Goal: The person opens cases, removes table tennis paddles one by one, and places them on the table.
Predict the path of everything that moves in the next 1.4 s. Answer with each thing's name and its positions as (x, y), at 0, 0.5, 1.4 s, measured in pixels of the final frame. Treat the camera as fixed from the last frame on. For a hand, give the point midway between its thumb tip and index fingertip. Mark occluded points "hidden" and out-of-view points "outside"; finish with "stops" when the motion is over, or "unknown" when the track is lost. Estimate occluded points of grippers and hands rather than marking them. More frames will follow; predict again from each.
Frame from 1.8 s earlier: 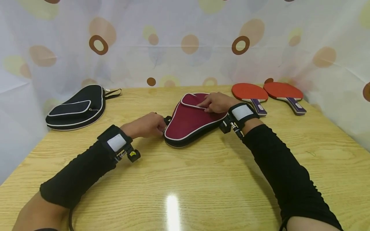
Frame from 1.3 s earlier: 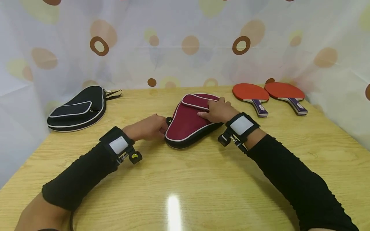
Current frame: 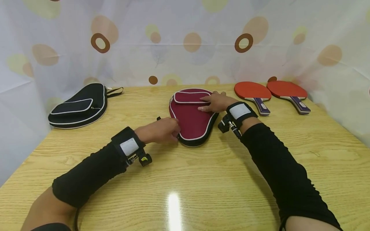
maroon paddle case: (193, 116) (192, 115) (185, 108)
left hand: (178, 138) (179, 139) (189, 105)
right hand: (204, 104) (204, 103) (196, 76)

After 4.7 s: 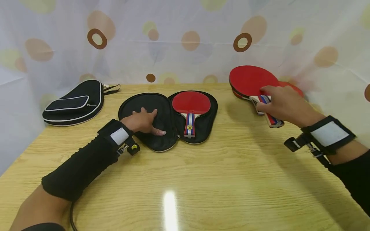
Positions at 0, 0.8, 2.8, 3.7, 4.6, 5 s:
red paddle with striped handle: (257, 89) (299, 110) hidden (323, 138) stops
red paddle with striped handle: (191, 108) (191, 108) (191, 108) (188, 106) (194, 107) (213, 105)
right hand: (258, 100) (302, 120) unknown

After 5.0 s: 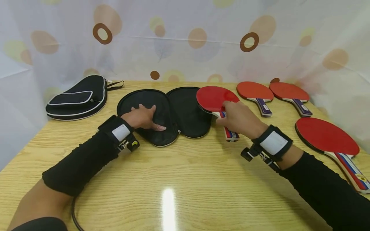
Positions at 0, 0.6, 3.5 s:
maroon paddle case: (166, 115) (159, 112) hidden
red paddle with striped handle: (219, 105) (227, 115) (222, 121)
left hand: (165, 117) (156, 114) unknown
right hand: (224, 119) (230, 130) unknown

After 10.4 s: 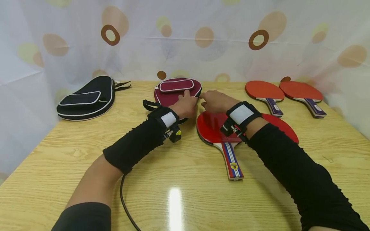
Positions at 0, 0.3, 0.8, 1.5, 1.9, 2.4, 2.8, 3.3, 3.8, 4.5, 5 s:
maroon paddle case: (176, 97) (176, 97) (176, 98) (173, 101) (170, 103) (165, 105) (163, 104) (161, 103) (163, 103) stops
left hand: (199, 107) (198, 109) (188, 114) (182, 125) (177, 127) (161, 129) (153, 126) (144, 119) (146, 109) (162, 114) (169, 112)
right hand: (204, 103) (203, 104) (201, 103) (194, 108) (192, 108) (184, 112) (180, 114) (187, 104) (192, 107) (185, 111) (181, 114)

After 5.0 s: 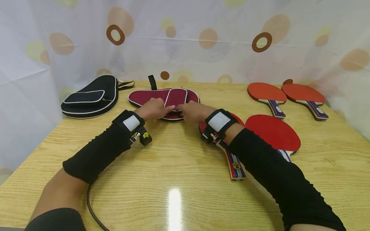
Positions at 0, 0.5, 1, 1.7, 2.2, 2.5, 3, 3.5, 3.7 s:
left hand: (172, 112) (168, 112) (166, 105) (164, 103) (161, 101) (164, 105) (172, 104) (176, 104) (176, 103)
right hand: (184, 114) (182, 115) (193, 116) (180, 125) (176, 126) (175, 127) (174, 128) (176, 126) (177, 125)

